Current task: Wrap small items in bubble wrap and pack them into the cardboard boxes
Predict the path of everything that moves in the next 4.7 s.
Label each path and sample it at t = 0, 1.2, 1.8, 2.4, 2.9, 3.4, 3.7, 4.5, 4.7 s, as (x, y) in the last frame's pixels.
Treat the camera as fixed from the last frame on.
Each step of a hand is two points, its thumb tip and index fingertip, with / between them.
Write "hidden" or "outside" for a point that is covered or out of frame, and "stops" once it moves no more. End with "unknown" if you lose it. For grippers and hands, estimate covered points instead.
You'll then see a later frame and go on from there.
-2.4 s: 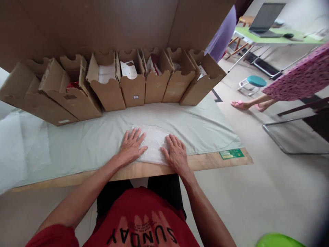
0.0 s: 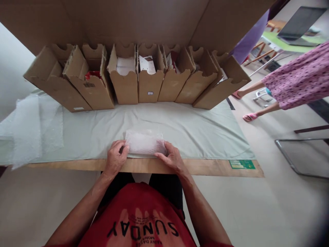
small bubble wrap sheet: (145, 142) (149, 145) (146, 144) (147, 139) (147, 140) (146, 137) (145, 138) (132, 143) (133, 149)
left hand: (127, 145)/(127, 149) (141, 148)/(143, 138) (130, 140)/(128, 132) (139, 142)/(138, 137) (140, 144)/(135, 135) (140, 148)/(140, 145) (139, 141)/(137, 146) (136, 152)/(137, 144) (132, 152)/(133, 145)
right hand: (157, 150)/(159, 148) (162, 145)/(164, 139) (162, 145)/(161, 136) (160, 122)/(155, 114) (151, 154)/(144, 147) (149, 147)/(147, 145) (153, 144)/(152, 138) (142, 149)/(138, 146) (139, 149)/(137, 151)

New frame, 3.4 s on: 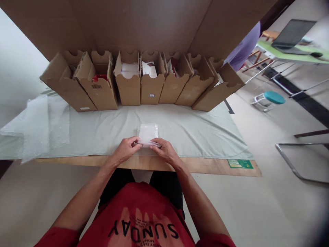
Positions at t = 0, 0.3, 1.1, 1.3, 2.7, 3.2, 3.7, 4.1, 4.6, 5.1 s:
small bubble wrap sheet: (148, 135) (147, 136) (135, 140) (136, 145) (96, 61) (99, 64) (101, 67) (101, 84) (105, 111) (107, 114)
cardboard box with dark printed mark and red packets: (97, 83) (97, 83) (97, 83) (97, 83) (97, 83) (97, 83) (97, 83) (95, 99) (97, 131) (90, 132)
left hand: (142, 145)/(142, 143) (142, 139)/(139, 143) (139, 148)/(139, 141) (135, 147)/(135, 141) (126, 145)/(131, 142) unknown
right hand: (150, 145)/(149, 143) (155, 141)/(154, 137) (144, 145)/(140, 143) (142, 145)/(139, 148) (101, 56)/(101, 57) unknown

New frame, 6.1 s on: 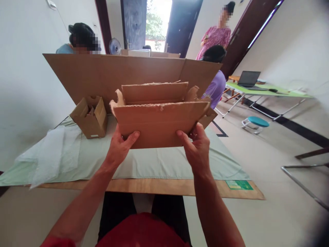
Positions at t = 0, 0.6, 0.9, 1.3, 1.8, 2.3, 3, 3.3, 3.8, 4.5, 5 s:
small bubble wrap sheet: (167, 135) (179, 137) (157, 142) (120, 137) (112, 123) (117, 109) (117, 106) stops
cardboard box with dark printed mark and red packets: (158, 118) (172, 141) (144, 149) (109, 149) (108, 131) (114, 116) (113, 113) stops
cardboard box with white label and snack packets: (90, 117) (90, 117) (90, 117) (90, 117) (90, 117) (90, 117) (88, 118) (78, 136) (88, 146) (156, 128) (156, 127)
left hand: (139, 133)/(133, 122) (152, 157)/(144, 145) (133, 173)/(128, 167) (115, 178)/(96, 169) (121, 159)/(106, 148) (128, 131)/(115, 125) (89, 120)/(90, 122) (79, 143)/(80, 144) unknown
right hand: (179, 133)/(185, 125) (186, 153)/(189, 150) (161, 153)/(163, 143) (126, 140)/(124, 128) (122, 136)/(119, 127) (132, 148)/(128, 146) (131, 148)/(128, 148) (130, 146)/(128, 146) (108, 140)/(106, 133) (167, 141)/(170, 134) (164, 150)/(169, 145)

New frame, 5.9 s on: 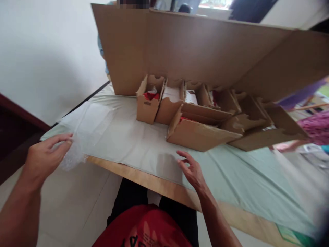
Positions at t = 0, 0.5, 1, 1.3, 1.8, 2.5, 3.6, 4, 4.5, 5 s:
long bubble wrap sheet: (86, 137) (175, 217) (185, 167) (185, 167) (185, 163) (197, 180) (174, 171) (177, 172) (178, 176) (189, 181)
left hand: (69, 140)/(74, 138) (155, 203)/(166, 224) (144, 165)/(152, 162) (153, 156)/(157, 151) (156, 153)/(158, 148) (162, 168)/(160, 163) (154, 151)/(151, 141) (150, 163)/(151, 153) (148, 188)/(158, 177) (151, 183)/(156, 176)
right hand: (178, 159)/(177, 151) (174, 206)/(168, 195) (216, 197)/(210, 185) (212, 182)/(208, 172) (209, 173)/(207, 171) (223, 194)/(221, 194) (215, 173)/(217, 166) (206, 194)/(205, 182) (213, 221)/(209, 208) (239, 224)/(238, 228)

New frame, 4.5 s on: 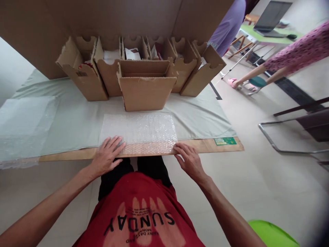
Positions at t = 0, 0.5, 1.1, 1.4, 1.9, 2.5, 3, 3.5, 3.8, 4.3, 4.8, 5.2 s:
long bubble wrap sheet: (139, 134) (143, 132) (146, 129) (146, 130) (148, 130) (145, 130) (144, 130) (135, 137) (128, 139) (120, 127) stops
left hand: (121, 156)/(127, 143) (118, 150)/(122, 143) (115, 131)/(113, 133) (116, 129)/(115, 130) (126, 132)/(122, 121) (134, 140)/(134, 131) (113, 130)/(113, 130) (108, 113)/(106, 106) (119, 157)/(131, 145) (117, 140)/(121, 140) (116, 140)/(116, 131) (115, 139)/(118, 135)
right hand: (175, 154)/(171, 147) (185, 145)/(186, 148) (181, 132)/(181, 135) (178, 133)/(180, 129) (179, 132)/(182, 126) (165, 138)/(164, 132) (175, 129)/(176, 129) (153, 152)/(159, 136) (146, 159)/(146, 150) (134, 138)/(138, 121) (131, 132)/(131, 121) (135, 144)/(127, 137)

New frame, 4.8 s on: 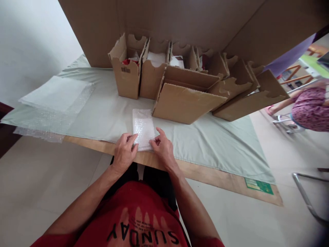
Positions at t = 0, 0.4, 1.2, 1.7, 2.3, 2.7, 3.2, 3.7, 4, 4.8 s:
long bubble wrap sheet: (143, 130) (144, 130) (142, 139) (140, 137) (137, 145) (142, 158) (173, 145) (189, 98) (199, 68) (176, 90)
left hand: (135, 143)/(138, 135) (135, 143)/(138, 139) (135, 148)/(135, 147) (130, 143)/(130, 147) (132, 151)/(130, 140) (143, 155)/(143, 146) (162, 118)/(165, 105) (165, 104)/(172, 103) (163, 107)/(171, 106) (162, 109)/(170, 107)
right hand: (152, 141)/(155, 128) (153, 155)/(148, 144) (149, 149)/(148, 140) (148, 141)/(149, 132) (144, 144)/(140, 143) (151, 147)/(149, 139) (179, 143)/(179, 141) unknown

